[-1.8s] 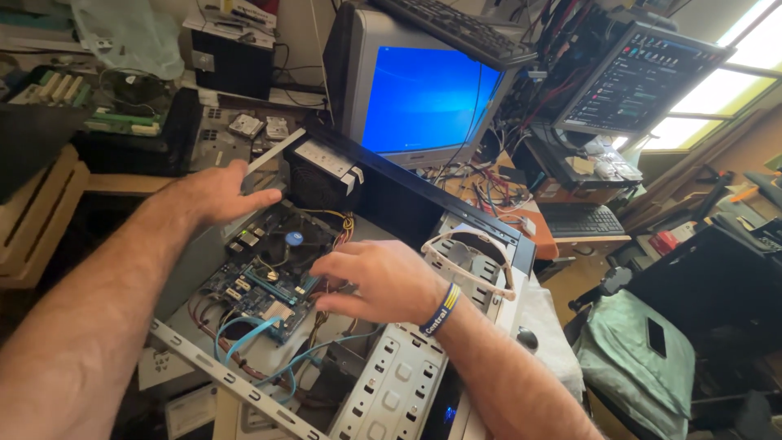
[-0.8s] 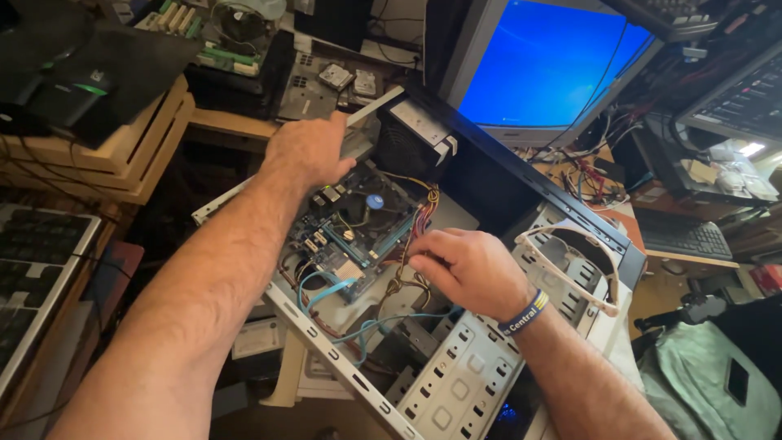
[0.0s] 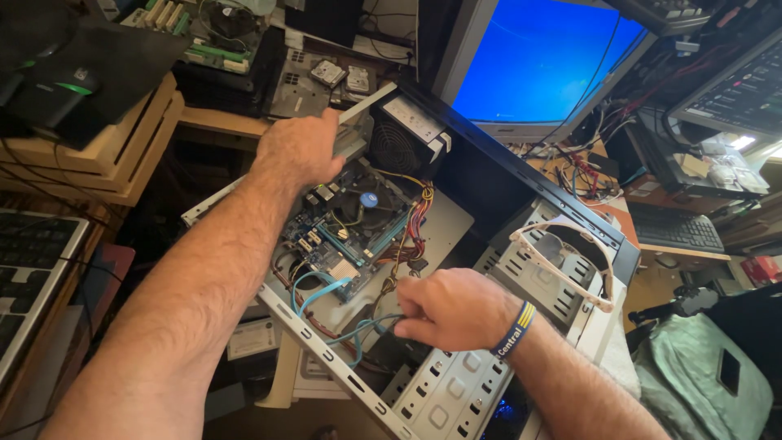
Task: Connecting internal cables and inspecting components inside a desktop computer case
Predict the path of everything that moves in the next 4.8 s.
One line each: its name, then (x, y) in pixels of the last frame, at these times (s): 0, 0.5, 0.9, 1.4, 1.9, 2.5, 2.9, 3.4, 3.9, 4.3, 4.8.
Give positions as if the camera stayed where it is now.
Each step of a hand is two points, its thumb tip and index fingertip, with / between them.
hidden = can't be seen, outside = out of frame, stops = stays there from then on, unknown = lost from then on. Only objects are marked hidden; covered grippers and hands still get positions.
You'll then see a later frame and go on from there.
right hand: (396, 334)/(414, 316) (396, 337)/(416, 320) (396, 338)/(415, 321) (397, 338)/(414, 321) (397, 337)/(414, 320) (398, 338)/(414, 319) (398, 337)/(415, 319) (398, 337)/(415, 318) (396, 353)/(431, 326) stops

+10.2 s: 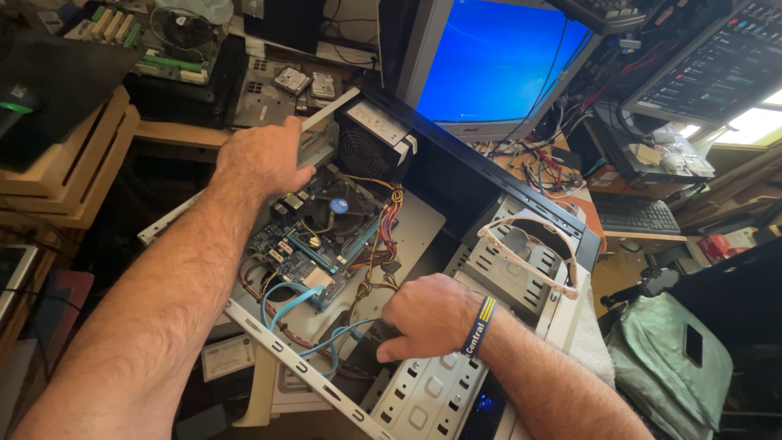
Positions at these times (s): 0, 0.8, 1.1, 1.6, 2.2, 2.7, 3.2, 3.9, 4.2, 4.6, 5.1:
left hand: (314, 173)/(287, 137) (352, 165)/(361, 172) (355, 173)/(363, 177) (357, 174)/(365, 175) (361, 174)/(371, 166) (359, 174)/(371, 167) (360, 175)/(377, 171) (363, 177)/(374, 175) (328, 90)/(327, 88) (335, 124)/(318, 117) (333, 124)/(316, 119)

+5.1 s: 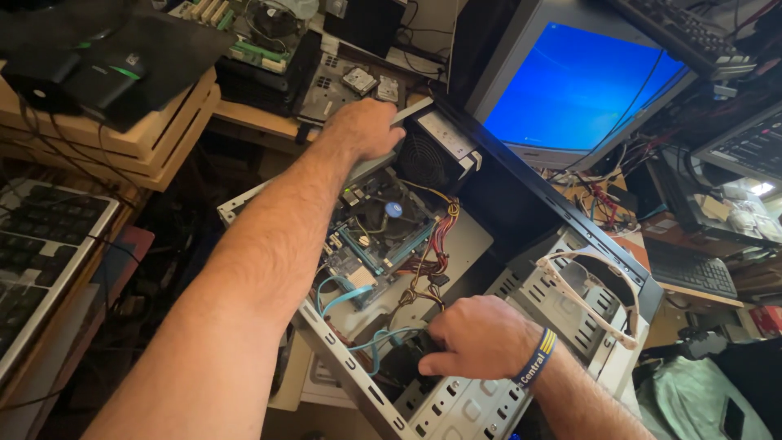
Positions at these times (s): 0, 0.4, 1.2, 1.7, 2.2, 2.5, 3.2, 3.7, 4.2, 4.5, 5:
left hand: (405, 130)/(388, 123) (427, 130)/(416, 102) (535, 362)/(532, 319) (394, 174)/(435, 151) (396, 136)/(367, 128) (385, 137)/(364, 139) (375, 135)/(360, 140) stops

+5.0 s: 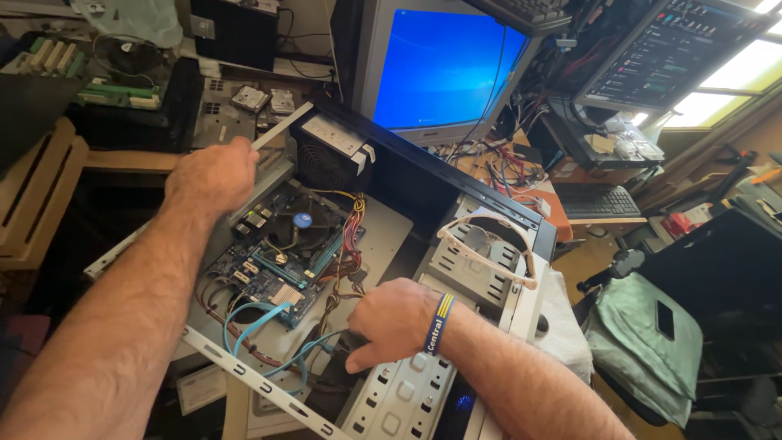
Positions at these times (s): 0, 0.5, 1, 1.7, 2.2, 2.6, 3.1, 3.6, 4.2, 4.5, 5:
black wired computer mouse: (541, 325) (541, 325) (541, 325) (541, 325) (541, 325) (535, 324) (526, 323) (531, 321) (525, 326) stops
left hand: (254, 152)/(243, 162) (254, 149)/(240, 162) (255, 150)/(241, 164) (249, 158)/(228, 164) (232, 200)/(214, 180) (233, 238)/(187, 223) (242, 242)/(187, 209) stops
right hand: (347, 365)/(379, 334) (346, 365)/(381, 337) (346, 365)/(380, 334) (400, 344)/(407, 300) (592, 304)/(587, 292) (537, 341)/(537, 312) (525, 335)/(527, 312) (524, 330)/(526, 314) (517, 334)/(519, 320) stops

